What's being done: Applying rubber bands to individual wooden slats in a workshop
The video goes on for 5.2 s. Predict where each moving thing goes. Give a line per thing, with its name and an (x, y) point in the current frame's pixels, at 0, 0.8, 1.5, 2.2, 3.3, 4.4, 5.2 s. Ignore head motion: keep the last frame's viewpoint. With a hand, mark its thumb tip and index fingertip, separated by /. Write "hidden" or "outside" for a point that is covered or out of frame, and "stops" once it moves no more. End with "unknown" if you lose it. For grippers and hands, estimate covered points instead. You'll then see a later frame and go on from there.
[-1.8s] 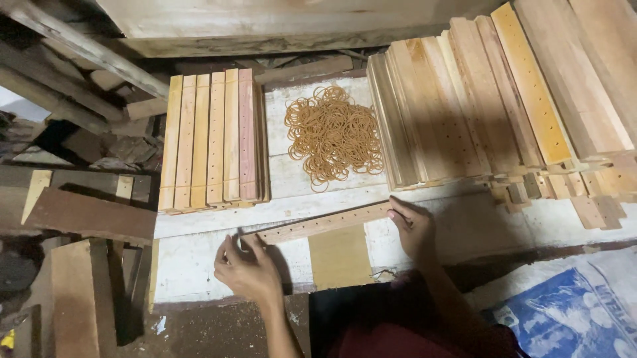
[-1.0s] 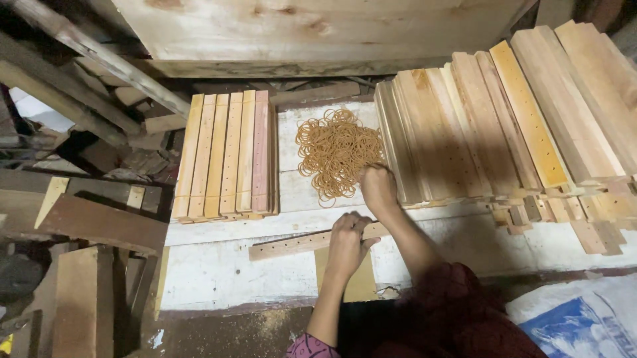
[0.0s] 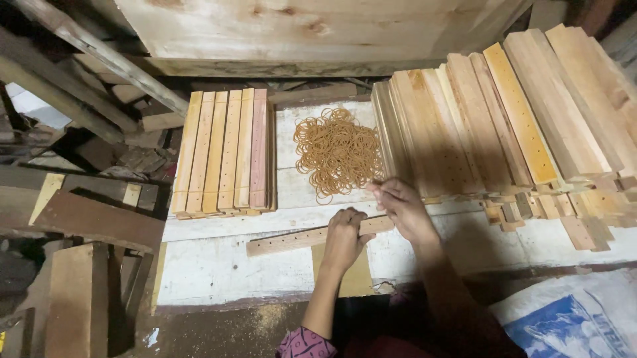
pale drilled wooden slat bundle: (320, 236) (314, 225) (326, 243) (356, 252) (318, 231) (306, 235) (309, 235)
tan rubber band: (372, 189) (371, 249) (381, 237) (417, 278) hidden (254, 247) (254, 247)
tan rubber band: hidden hidden hidden hidden hidden (359, 183) (390, 219)
left hand: (373, 237)/(365, 217) (366, 216)/(353, 199) (378, 251)/(372, 230) (403, 281)/(414, 257) (293, 252)/(299, 231) (361, 237)/(355, 214) (372, 242)/(361, 206)
right hand: (377, 192)/(378, 187) (406, 265)/(393, 281) (389, 230)/(383, 220) (413, 270)/(401, 267) (381, 220)/(385, 202) (358, 186)/(361, 192) (392, 222)/(392, 207)

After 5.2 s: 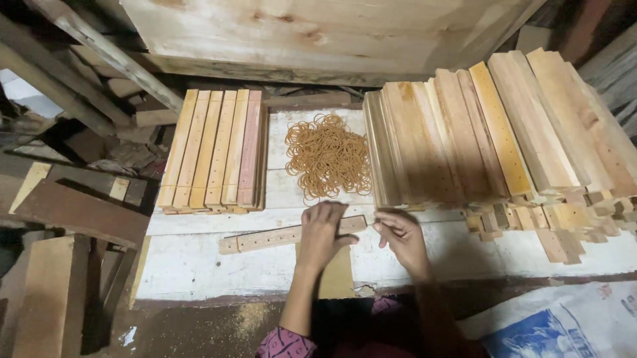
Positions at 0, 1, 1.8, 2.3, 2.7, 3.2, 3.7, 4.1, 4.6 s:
pale drilled wooden slat bundle: (294, 235) (290, 228) (295, 242) (302, 256) (329, 220) (214, 144) (178, 140) (181, 139) (182, 137)
tan rubber band: (238, 244) (233, 243) (235, 246) (242, 237) (287, 168) hidden hidden hidden hidden
tan rubber band: (374, 223) (356, 221) (347, 237) (354, 272) (362, 264) hidden hidden hidden hidden
left hand: (355, 244)/(347, 208) (335, 230)/(338, 208) (343, 252)/(346, 230) (346, 282)/(352, 260) (351, 268)/(362, 242) (216, 173)/(213, 162) (173, 167)/(172, 157) stops
right hand: (376, 226)/(377, 211) (381, 225)/(367, 218) (345, 248)/(342, 228) (355, 266)/(352, 267) (369, 263)/(357, 243) (208, 189)/(227, 166) (172, 178)/(188, 160) (176, 177)/(189, 161) (179, 172)/(190, 161)

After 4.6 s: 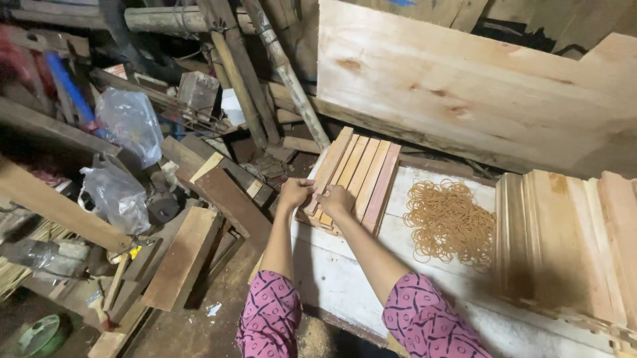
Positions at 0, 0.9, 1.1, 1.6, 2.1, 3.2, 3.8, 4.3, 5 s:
tan wooden slat bundle with dark streak: hidden (636, 251) (636, 251) outside outside (499, 284) (416, 298) (416, 298) (402, 285)
left hand: (315, 189)/(315, 181) (612, 318)/(618, 305) outside outside/(613, 273) (636, 309)/(614, 292) (433, 281)/(422, 260) (357, 278)/(342, 270) (357, 278)/(345, 271) (343, 272)/(331, 266)
right hand: (317, 194)/(326, 188) outside outside outside outside (575, 296)/(583, 287) (486, 335)/(501, 318) (481, 330)/(498, 319) (465, 310)/(483, 299)

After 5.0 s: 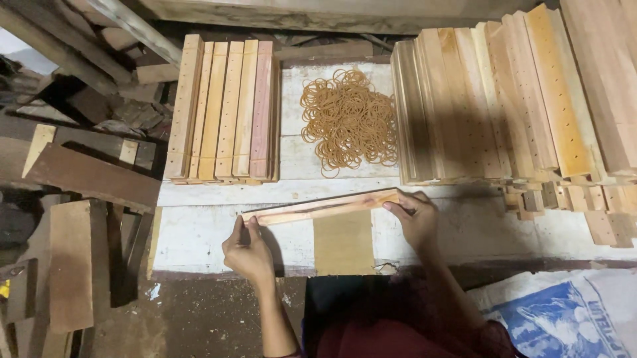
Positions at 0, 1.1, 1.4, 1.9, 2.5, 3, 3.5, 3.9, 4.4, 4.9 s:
tan wooden slat bundle with dark streak: (320, 208) (314, 212) (315, 209) (320, 217) (319, 202) (320, 209) (319, 202) (320, 210) (324, 220) (325, 225)
tan rubber band: hidden (365, 135) (366, 147) (390, 210) (379, 233) (392, 204) (376, 228) (387, 201) (390, 214) (385, 227)
left hand: (255, 221)/(239, 220) (374, 215)/(367, 194) (374, 213)/(367, 192) (380, 227)/(373, 205) (378, 196)/(366, 180) (378, 209)/(368, 191) (375, 197)/(363, 180) (378, 212)/(367, 193) (383, 232)/(377, 211) (382, 243)/(381, 225)
right hand: (384, 207)/(398, 190) (362, 141)/(364, 144) (362, 142)/(369, 137) (381, 215)/(396, 193) (420, 240)/(411, 272) (420, 209)/(405, 194) (431, 249)/(408, 275) (422, 194)/(403, 192) (403, 210)/(395, 198) (388, 242)/(379, 215)

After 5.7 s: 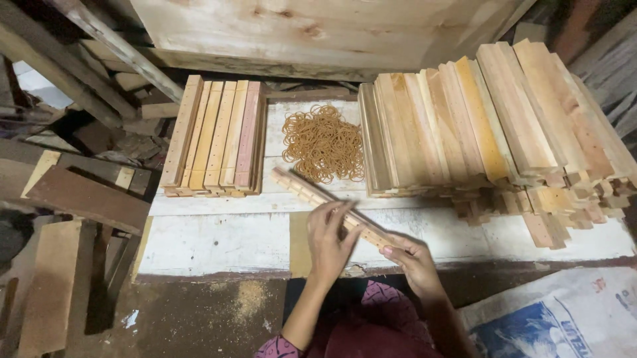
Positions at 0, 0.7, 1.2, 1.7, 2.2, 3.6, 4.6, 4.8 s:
tan wooden slat bundle with dark streak: (338, 211) (348, 191) (300, 225) (292, 224) (284, 226) (295, 230) (308, 236) (319, 224)
tan rubber band: (386, 245) (295, 240) (240, 237) (235, 239) (231, 241) (232, 244) (247, 244) (254, 217)
tan rubber band: hidden hidden hidden hidden (343, 176) (350, 230) (367, 229) (379, 230)
left hand: (368, 227)/(352, 201) (321, 225)/(320, 206) (280, 237)/(285, 221) (342, 221)/(335, 203) (336, 223)/(331, 207) (346, 231)/(340, 212) (362, 241)/(362, 222) (369, 241)/(375, 220)
right hand: (384, 251)/(381, 235) (390, 191)/(373, 180) (371, 204)/(369, 200) (360, 204)/(359, 193) (343, 179)/(340, 172) (344, 240)/(338, 234) (373, 225)/(369, 217) (385, 230)/(378, 219)

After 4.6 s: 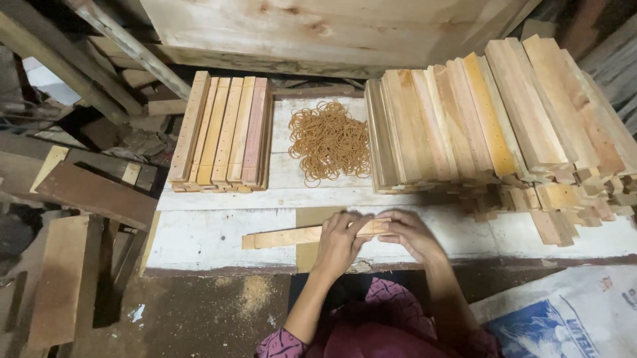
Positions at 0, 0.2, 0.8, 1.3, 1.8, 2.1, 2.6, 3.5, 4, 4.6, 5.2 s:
tan wooden slat bundle with dark streak: (317, 234) (327, 222) (350, 170) (340, 175) (340, 173) (339, 177) (261, 136) (206, 116) (208, 123) stops
tan rubber band: (255, 241) (262, 214) hidden hidden hidden hidden hidden hidden hidden hidden hidden
tan rubber band: (374, 227) (388, 228) (363, 218) (348, 224) (347, 222) (347, 225) hidden hidden hidden hidden hidden
left hand: (370, 239)/(371, 219) (378, 238)/(384, 218) (352, 219)/(351, 207) (340, 228)/(338, 221) (342, 217)/(338, 216) (343, 223)/(338, 216) (258, 181)/(255, 176) (197, 156)/(195, 150) (227, 154)/(213, 133) (471, 186)/(475, 174) (490, 182)/(493, 165)
right hand: (381, 223)/(376, 216) (393, 228)/(386, 217) (362, 225)/(371, 206) (345, 242)/(355, 214) (351, 221)/(351, 211) (349, 218)/(351, 204) (264, 178)/(275, 157) (202, 151)/(210, 136) (233, 151)/(228, 145) (489, 187)/(492, 180) (493, 173)/(503, 179)

